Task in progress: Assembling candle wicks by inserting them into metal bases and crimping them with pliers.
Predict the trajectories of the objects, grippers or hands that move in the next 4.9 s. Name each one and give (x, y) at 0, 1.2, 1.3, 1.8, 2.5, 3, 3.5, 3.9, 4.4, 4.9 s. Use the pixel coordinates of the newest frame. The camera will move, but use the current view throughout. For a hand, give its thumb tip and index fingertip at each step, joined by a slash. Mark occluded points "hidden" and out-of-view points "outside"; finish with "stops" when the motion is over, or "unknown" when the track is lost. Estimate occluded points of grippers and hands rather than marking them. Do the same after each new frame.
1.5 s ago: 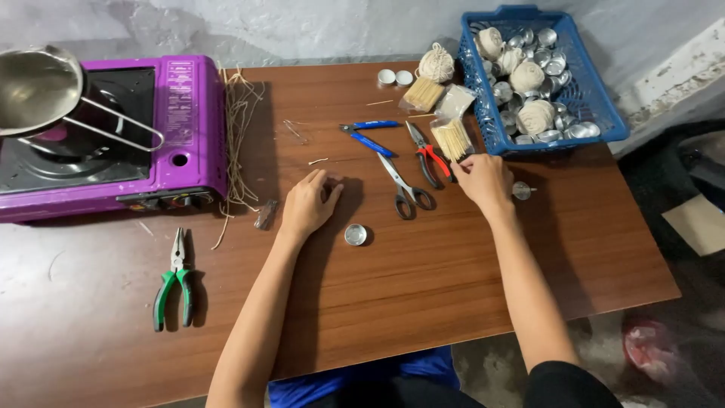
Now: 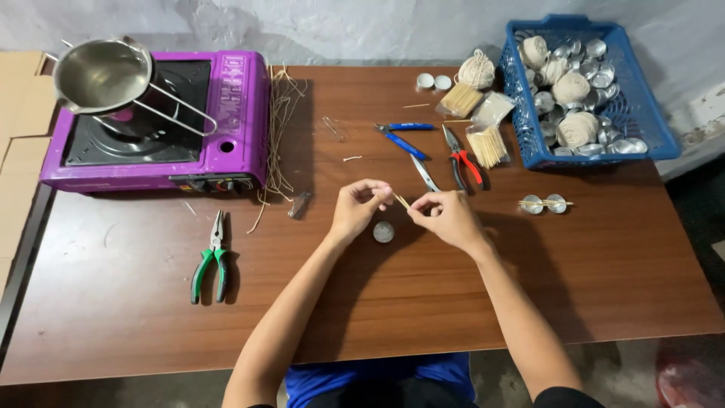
thin bent wire: (333, 128) (333, 128) (333, 128) (333, 128) (337, 135) (335, 137) (370, 144) (370, 153) (366, 157) (370, 160)
left hand: (392, 191)/(389, 185) (390, 195)/(382, 182) (389, 195)/(379, 183) (384, 197)/(371, 178) (333, 134)/(320, 131) (334, 139)/(335, 135) (362, 144)/(366, 137) (371, 154)/(367, 141) (363, 152)/(363, 137) (359, 151)/(357, 138)
right hand: (413, 216)/(412, 210) (399, 205)/(396, 198) (399, 208)/(395, 200) (400, 209)/(397, 203) (403, 212)/(402, 205) (403, 190)/(402, 176) (375, 150)/(372, 143) (369, 149)/(370, 143) (366, 155)/(363, 152) (386, 143)/(377, 138)

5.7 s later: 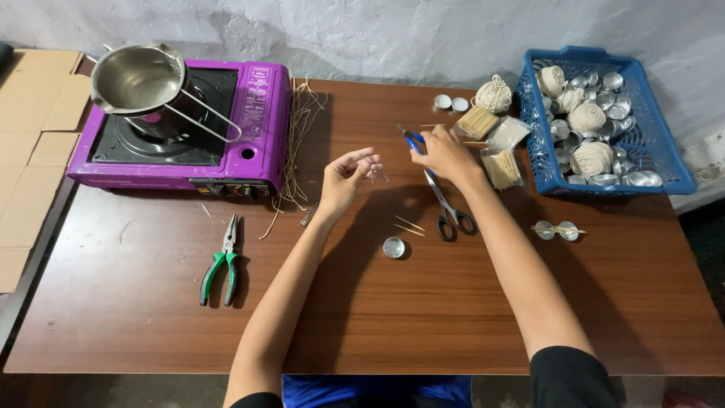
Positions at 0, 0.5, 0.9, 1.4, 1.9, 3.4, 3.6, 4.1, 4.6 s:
blue-handled wire cutters: (415, 142) (417, 181) (400, 188) (399, 186) (396, 183) (394, 183) (395, 183) (394, 186) (420, 157)
left hand: (371, 160)/(372, 147) (370, 161)/(370, 150) (375, 164)/(374, 152) (374, 164)/(373, 152) (375, 164)/(373, 153) (373, 165)/(373, 154) (371, 164)/(371, 153) (370, 163)/(369, 152) (358, 156)/(358, 145)
right hand: (410, 155)/(424, 140) (426, 161)/(403, 184) (407, 170)/(385, 196) (402, 169)/(387, 194) (400, 171)/(387, 195) (399, 170)/(389, 193) (398, 170)/(385, 193) (398, 172)/(382, 194) (413, 166)/(427, 152)

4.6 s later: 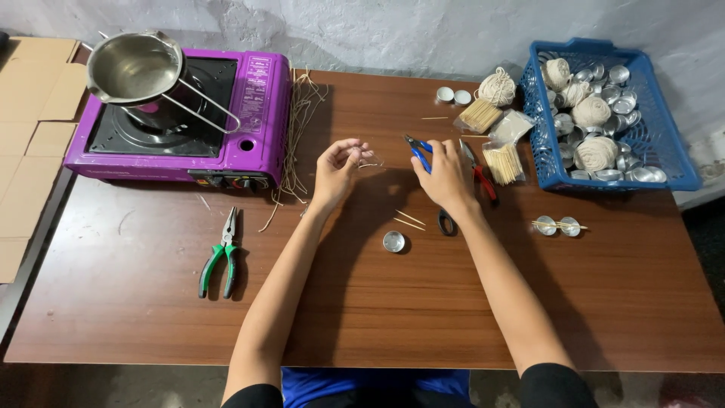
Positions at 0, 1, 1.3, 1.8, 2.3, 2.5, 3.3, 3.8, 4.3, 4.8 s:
thin bent wire: (372, 161) (386, 163) (387, 167) (385, 164) (381, 163) (382, 164) (385, 164) (393, 164) (368, 148) (379, 154)
left hand: (359, 150)/(358, 139) (378, 162)/(377, 149) (383, 163)/(376, 153) (376, 159)/(376, 157) (372, 161)/(376, 157) (378, 164)/(379, 159) (382, 169)/(377, 166) (358, 150)/(358, 147) (351, 148)/(350, 144) (367, 154)/(367, 149)
right hand: (415, 160)/(429, 146) (394, 160)/(395, 152) (396, 163)/(394, 152) (400, 160)/(394, 156) (400, 163)/(386, 159) (401, 164)/(386, 161) (404, 162)/(392, 160) (404, 157)/(403, 147) (373, 143)/(371, 138) (404, 182)/(401, 178)

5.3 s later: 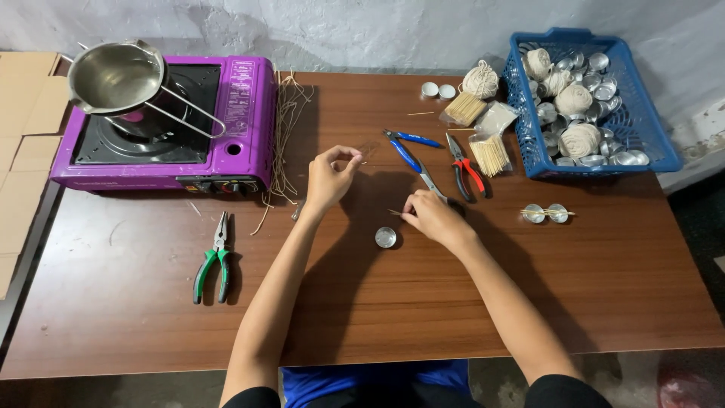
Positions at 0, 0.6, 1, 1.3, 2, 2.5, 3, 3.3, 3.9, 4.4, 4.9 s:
pair of wooden toothpicks: (399, 213) (402, 207) (406, 180) (408, 179) (411, 177) (412, 179) stops
short piece of thin wire: (362, 159) (376, 160) (400, 175) (402, 176) (406, 176) stops
left hand: (361, 159)/(360, 154) (376, 160)/(376, 155) (399, 177)/(401, 170) (402, 180)/(406, 168) (405, 180)/(404, 174) (405, 185)/(404, 177) (410, 179)/(400, 167) (411, 177)/(403, 169) (410, 179)/(401, 166) (405, 183)/(405, 168) (407, 185)/(395, 174)
right hand: (407, 216)/(408, 213) (406, 212)/(409, 207) (406, 188)/(406, 181) (410, 183)/(407, 177) (415, 179)/(410, 174) (414, 186)/(410, 176) (416, 184)/(414, 173) (415, 185)/(414, 177) stops

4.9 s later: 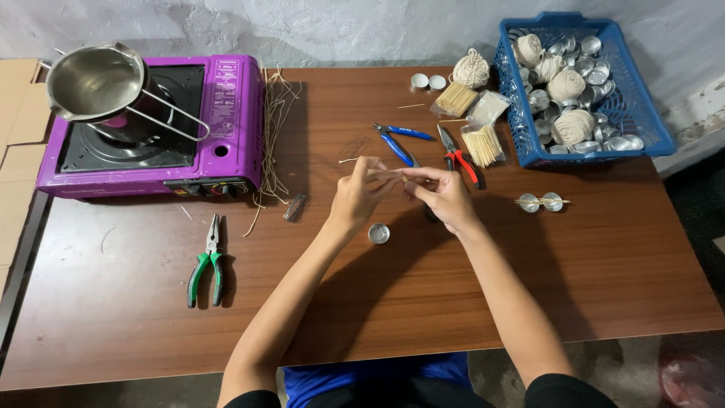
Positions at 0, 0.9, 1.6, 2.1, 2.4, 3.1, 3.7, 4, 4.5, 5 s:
pair of wooden toothpicks: (406, 177) (404, 172) (399, 173) (398, 174) (397, 173) (406, 169) (397, 191) (391, 188) (406, 171) (406, 189)
short piece of thin wire: (400, 173) (401, 172) (396, 173) (396, 174) (396, 173) (405, 173) (393, 188) (389, 186) (404, 176) (399, 187)
left hand: (397, 180)/(384, 170) (403, 175)/(373, 156) (395, 175)/(365, 155) (399, 176)/(368, 154) (397, 176)/(368, 152) (402, 180)/(372, 158) (389, 185)/(392, 178) (390, 178)/(385, 174) (400, 185)/(396, 185) (379, 184)/(378, 184)
right hand: (403, 186)/(402, 170) (408, 179)/(401, 169) (406, 181)/(398, 170) (403, 182)/(399, 171) (401, 183)/(399, 172) (412, 176)/(408, 165) (405, 192)/(394, 195) (396, 188)/(392, 189) (412, 174)/(407, 169) (405, 190)/(400, 192)

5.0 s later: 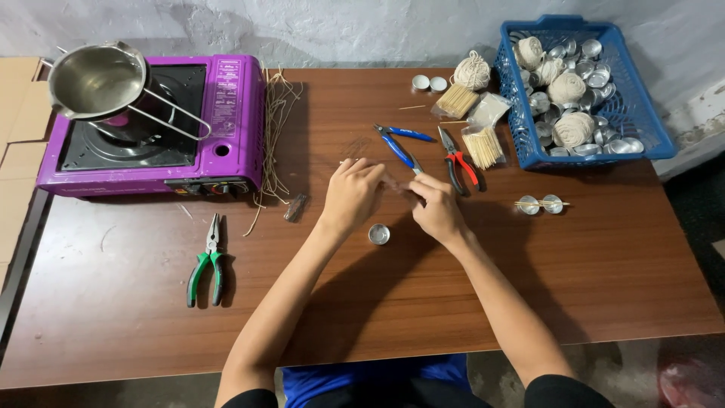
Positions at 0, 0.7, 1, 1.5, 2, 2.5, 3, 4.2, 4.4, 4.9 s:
pair of wooden toothpicks: (408, 189) (401, 178) (399, 178) (402, 191) (400, 180) (401, 178) (397, 185) (388, 203) (389, 206) (400, 183)
short piece of thin wire: (401, 187) (397, 180) (397, 179) (392, 190) (397, 179) (398, 178) (390, 185) (386, 203) (387, 206) (398, 182)
left hand: (381, 184)/(380, 184) (386, 188)/(384, 188) (385, 183)/(381, 186) (380, 186)/(381, 183) (384, 187)/(382, 185) (393, 179)/(389, 178) (376, 180)/(379, 184) (384, 202)/(389, 211) (384, 205)/(384, 213) (393, 183)/(390, 177)
right hand: (407, 190)/(402, 193) (407, 182)/(401, 178) (404, 182)/(399, 178) (404, 194)/(401, 196) (406, 184)/(403, 182) (412, 182)/(401, 176) (408, 191)/(396, 187) (394, 201)/(391, 193) (393, 203)/(390, 194) (404, 186)/(402, 174)

